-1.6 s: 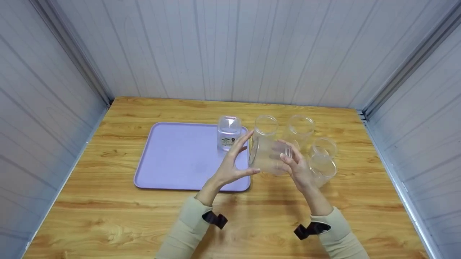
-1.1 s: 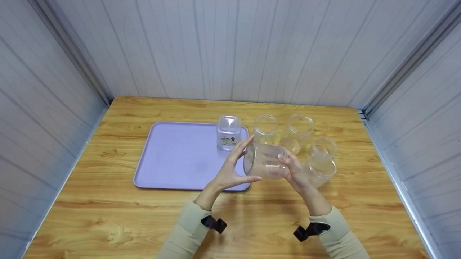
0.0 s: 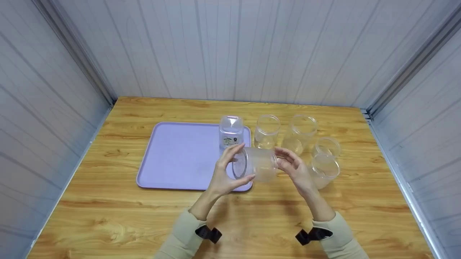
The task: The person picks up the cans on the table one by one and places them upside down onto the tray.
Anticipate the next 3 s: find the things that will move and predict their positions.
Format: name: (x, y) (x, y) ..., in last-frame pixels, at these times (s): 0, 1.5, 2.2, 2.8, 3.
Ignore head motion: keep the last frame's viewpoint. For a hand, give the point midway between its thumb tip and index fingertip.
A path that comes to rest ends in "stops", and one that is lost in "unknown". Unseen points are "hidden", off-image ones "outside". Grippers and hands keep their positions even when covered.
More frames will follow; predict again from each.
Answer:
short round clear plastic jar: (255, 165) (213, 152) (205, 143) (201, 139) (200, 138)
left hand: (246, 158) (212, 144) (205, 134) (203, 129) (202, 127)
right hand: (275, 154) (301, 159) (311, 159) stops

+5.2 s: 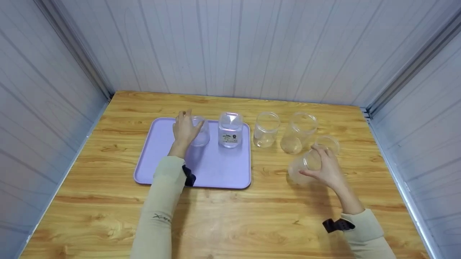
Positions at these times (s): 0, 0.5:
frosted round plastic jar: (307, 166) (298, 160)

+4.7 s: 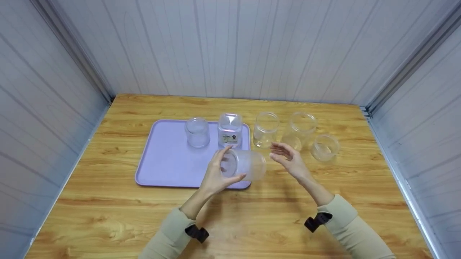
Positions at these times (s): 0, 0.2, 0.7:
frosted round plastic jar: (243, 165) (235, 164) (219, 163)
left hand: (236, 158) (229, 158) (214, 156)
right hand: (269, 148) (268, 146) (267, 136)

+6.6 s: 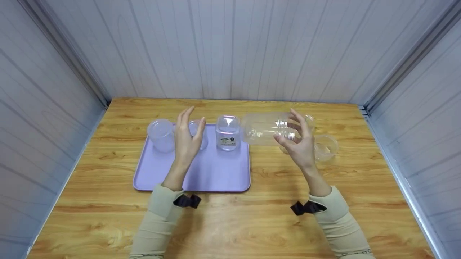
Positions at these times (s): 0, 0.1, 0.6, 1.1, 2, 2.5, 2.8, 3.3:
tall round clear plastic jar: (269, 129) (267, 131) (263, 140) (259, 152) (254, 163) (247, 164) (233, 164) (213, 164)
left hand: (197, 112) (201, 114) (213, 129) (228, 143) (234, 159) (227, 159) (214, 158) (196, 157)
right hand: (281, 121) (280, 123) (279, 132) (275, 141) (270, 150) (270, 153) (270, 158) (275, 163)

